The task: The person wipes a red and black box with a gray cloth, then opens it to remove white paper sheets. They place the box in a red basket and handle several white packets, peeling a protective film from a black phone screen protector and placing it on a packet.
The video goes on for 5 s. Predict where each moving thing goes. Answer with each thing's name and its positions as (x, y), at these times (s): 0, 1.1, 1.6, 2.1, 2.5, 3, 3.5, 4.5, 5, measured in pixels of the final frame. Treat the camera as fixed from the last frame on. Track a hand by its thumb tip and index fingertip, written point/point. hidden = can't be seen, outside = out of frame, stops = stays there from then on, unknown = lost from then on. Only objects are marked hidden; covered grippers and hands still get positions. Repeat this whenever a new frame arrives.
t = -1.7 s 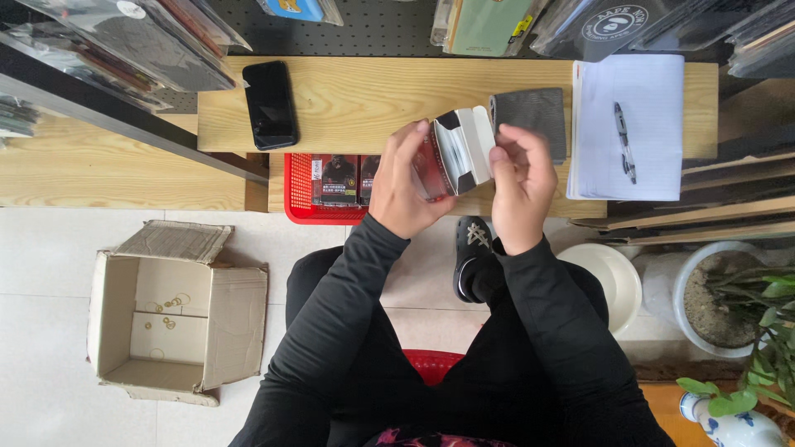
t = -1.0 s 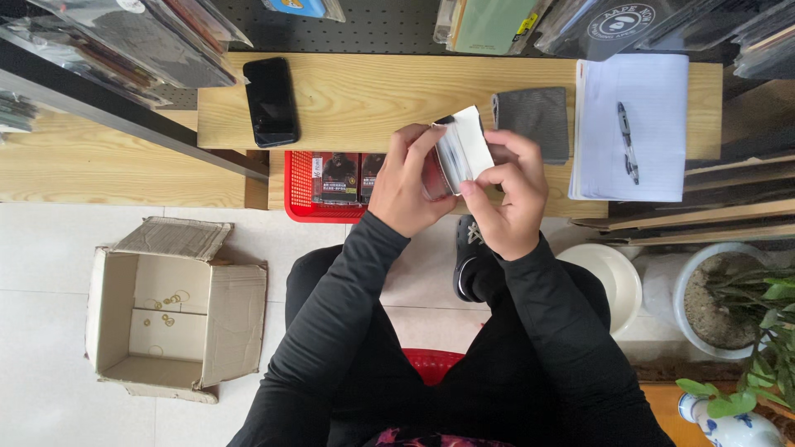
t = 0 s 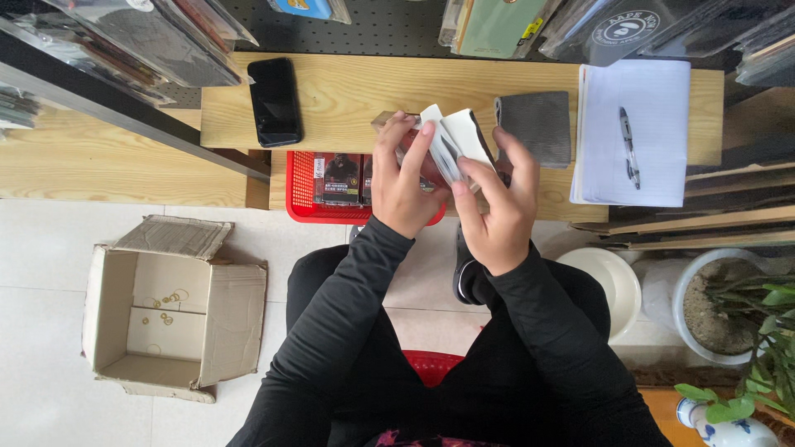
red and black gorilla-print box: (429, 149) (425, 152) (440, 133) (444, 141) (422, 137) (350, 109) stops
stack of white packets: (445, 149) (459, 146) (469, 148) (478, 149) (485, 150) (515, 122) (496, 135) (483, 141) (481, 145)
left hand: (442, 168)/(431, 120) (436, 180)/(436, 121) (411, 136)/(392, 109) (434, 159)/(388, 116) (389, 133)/(348, 106) (313, 124)/(305, 130) (347, 141)/(340, 161) outside unknown
right hand: (461, 179)/(463, 163) (446, 172)/(462, 152) (497, 142)/(505, 130) (529, 111)/(490, 120) (507, 119)/(489, 128) (563, 99)/(558, 112) (536, 105)/(539, 113) (513, 111)/(523, 121) (507, 112)/(519, 126)

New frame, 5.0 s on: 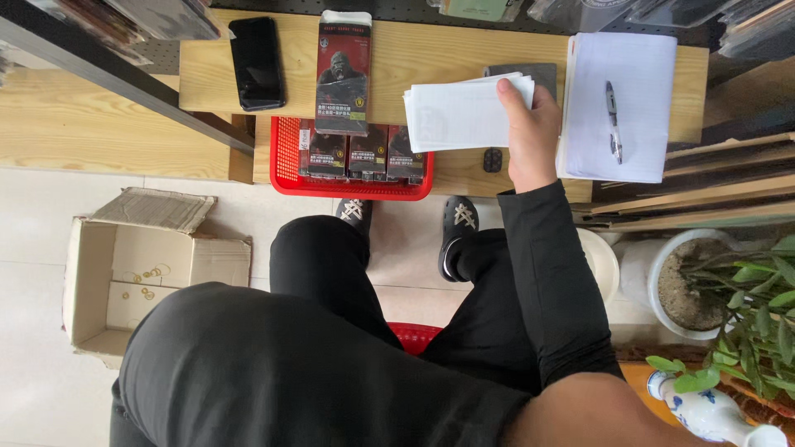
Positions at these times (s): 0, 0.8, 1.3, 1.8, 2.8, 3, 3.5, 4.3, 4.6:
red and black gorilla-print box: (343, 75) (343, 75) (343, 75) (343, 75) (343, 75) (343, 75) (343, 75) (393, 74) (414, 81)
stack of white packets: (468, 113) (416, 124) (373, 38) (395, 45) (421, 44) (428, 51) (447, 75) stops
white paper sheet: hidden hidden hidden hidden (496, 97) (493, 110) (477, 90) (528, 56) (543, 46)
right hand: (495, 78)/(507, 95) (482, 91)/(503, 99) (429, 98)/(444, 71) (432, 104)/(449, 61) (543, 70)/(536, 73) (537, 79)/(533, 85) (483, 95)/(504, 76) (565, 69)/(576, 64) (569, 71)/(581, 65)

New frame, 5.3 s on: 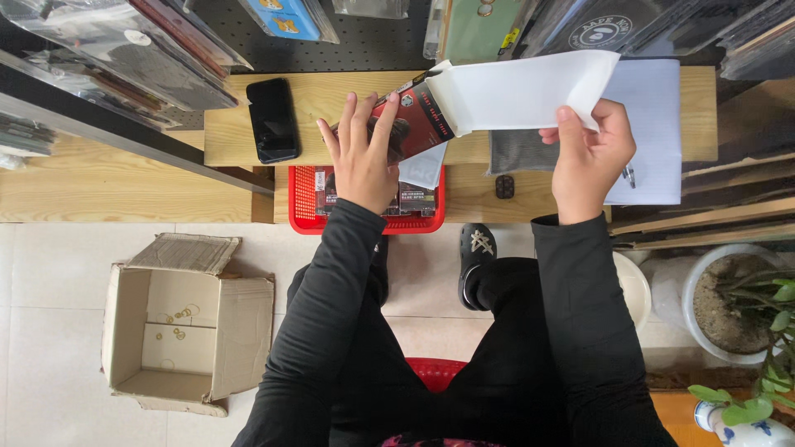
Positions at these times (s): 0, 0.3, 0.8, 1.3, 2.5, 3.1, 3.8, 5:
red and black gorilla-print box: (405, 125) (406, 126) (409, 129) (417, 138) (438, 139) (437, 139) (354, 117) (335, 137)
stack of white packets: (424, 165) (424, 165) (424, 165) (424, 165) (424, 165) (424, 165) (424, 165) (581, 151)
white paper sheet: (530, 93) (532, 92) (526, 99) (526, 102) (493, 115) (486, 110) hidden hidden
open cardboard carton: (186, 325) (186, 325) (186, 325) (186, 325) (186, 325) (186, 325) (186, 325) (154, 170)
left hand: (386, 169)/(393, 97) (388, 171)/(400, 98) (390, 173)/(402, 102) (399, 179)/(422, 111) (420, 181)/(432, 113) (420, 183)/(435, 115) (383, 150)/(333, 114) (233, 231)/(225, 222)
right hand: (566, 108)/(573, 104) (571, 109)/(580, 104) (571, 109)/(578, 107) (550, 114)/(561, 105) (502, 127)/(514, 121) (493, 132)/(482, 120) (477, 135)/(481, 124) (573, 200)/(588, 198)

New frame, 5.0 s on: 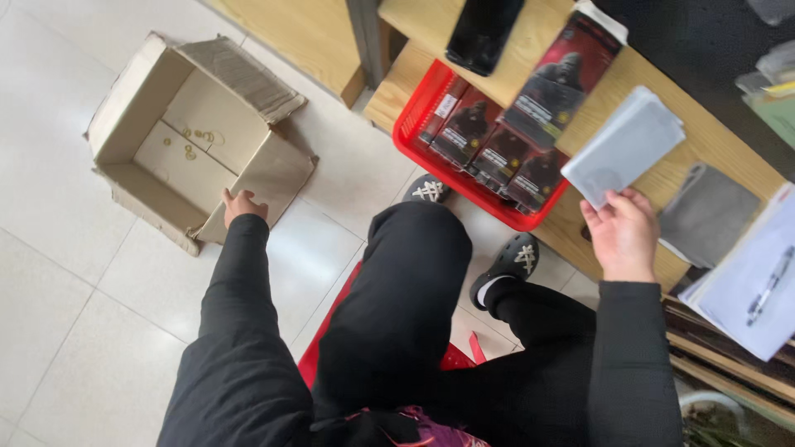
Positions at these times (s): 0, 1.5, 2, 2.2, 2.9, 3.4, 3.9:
stack of white packets: (624, 147) (534, 136) (462, 136) (462, 136) (462, 136) (462, 136) (460, 130)
open cardboard carton: (196, 139) (255, 271) (238, 311) (240, 318) (236, 309) stops
left hand: (261, 208)/(254, 198) (288, 289)/(279, 281) (313, 319)/(302, 327) (311, 316)/(306, 329) (391, 285)/(368, 250) (385, 201)/(376, 183) (468, 163)/(436, 140)
right hand: (607, 197)/(622, 195) (540, 171)/(554, 168) (657, 239)/(683, 225) (643, 333)/(658, 303) (541, 294)/(565, 275) (544, 219)/(555, 196) (464, 162)/(467, 154)

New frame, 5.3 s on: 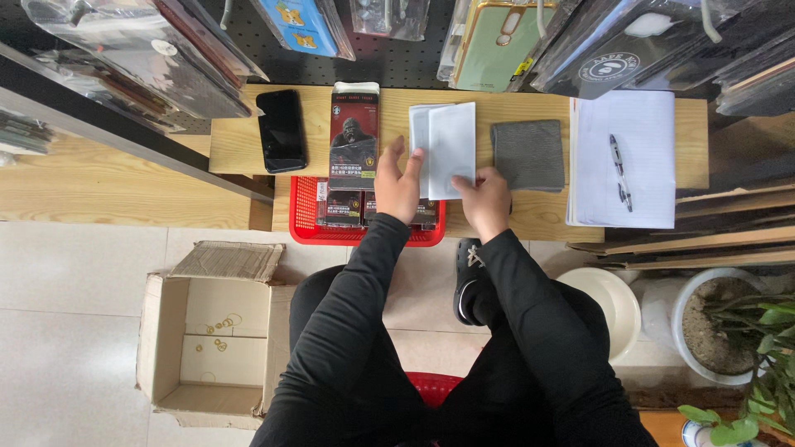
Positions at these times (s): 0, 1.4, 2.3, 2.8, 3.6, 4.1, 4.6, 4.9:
stack of white packets: (422, 143) (440, 141) stops
white translucent sleeve: (452, 150) (420, 193) (424, 203) (473, 251) (485, 258) (495, 264) (486, 279) (481, 272)
black screen protector: hidden hidden (424, 131) (491, 183) (515, 179) (545, 167) (528, 174) (546, 162)
left hand: (418, 148)/(401, 138) (374, 164)/(459, 177) (382, 165)/(458, 177) (434, 198)/(517, 223) (455, 209)/(527, 238) (481, 231)/(537, 260) (483, 273)/(529, 271) (485, 234)/(531, 250)
right hand: (455, 178)/(470, 181) (420, 230)/(419, 237) (453, 228)/(445, 224) (538, 191)/(472, 154) (570, 161)/(522, 122) (612, 137)/(566, 106) (588, 133)/(538, 109) (609, 124)/(571, 97)

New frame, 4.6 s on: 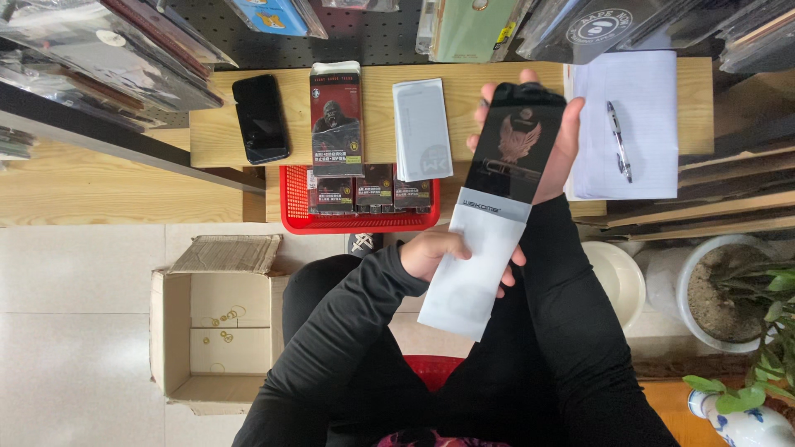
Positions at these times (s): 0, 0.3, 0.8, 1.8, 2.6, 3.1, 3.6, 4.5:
white translucent sleeve: (475, 263) (470, 256) (440, 283) (410, 206) (383, 137) (324, 117) (409, 200) (366, 128)
black screen protector: (515, 150) (535, 137) (438, 210) (412, 207) (417, 194) (366, 170) (413, 198) (397, 184)
left hand: (470, 258)/(519, 253) (471, 217)/(521, 230) (406, 171)/(462, 162) (366, 166)/(443, 171) (376, 153)/(424, 141) (311, 132)/(391, 125) (386, 157)/(429, 148) (363, 132)/(426, 136)
right hand: (578, 103)/(523, 79) (600, 91)/(557, 63) (500, 129)/(466, 109) (477, 140)/(469, 157) (436, 223)/(415, 152) (385, 307)/(352, 259) (429, 237)/(401, 180) (391, 267)/(362, 226)

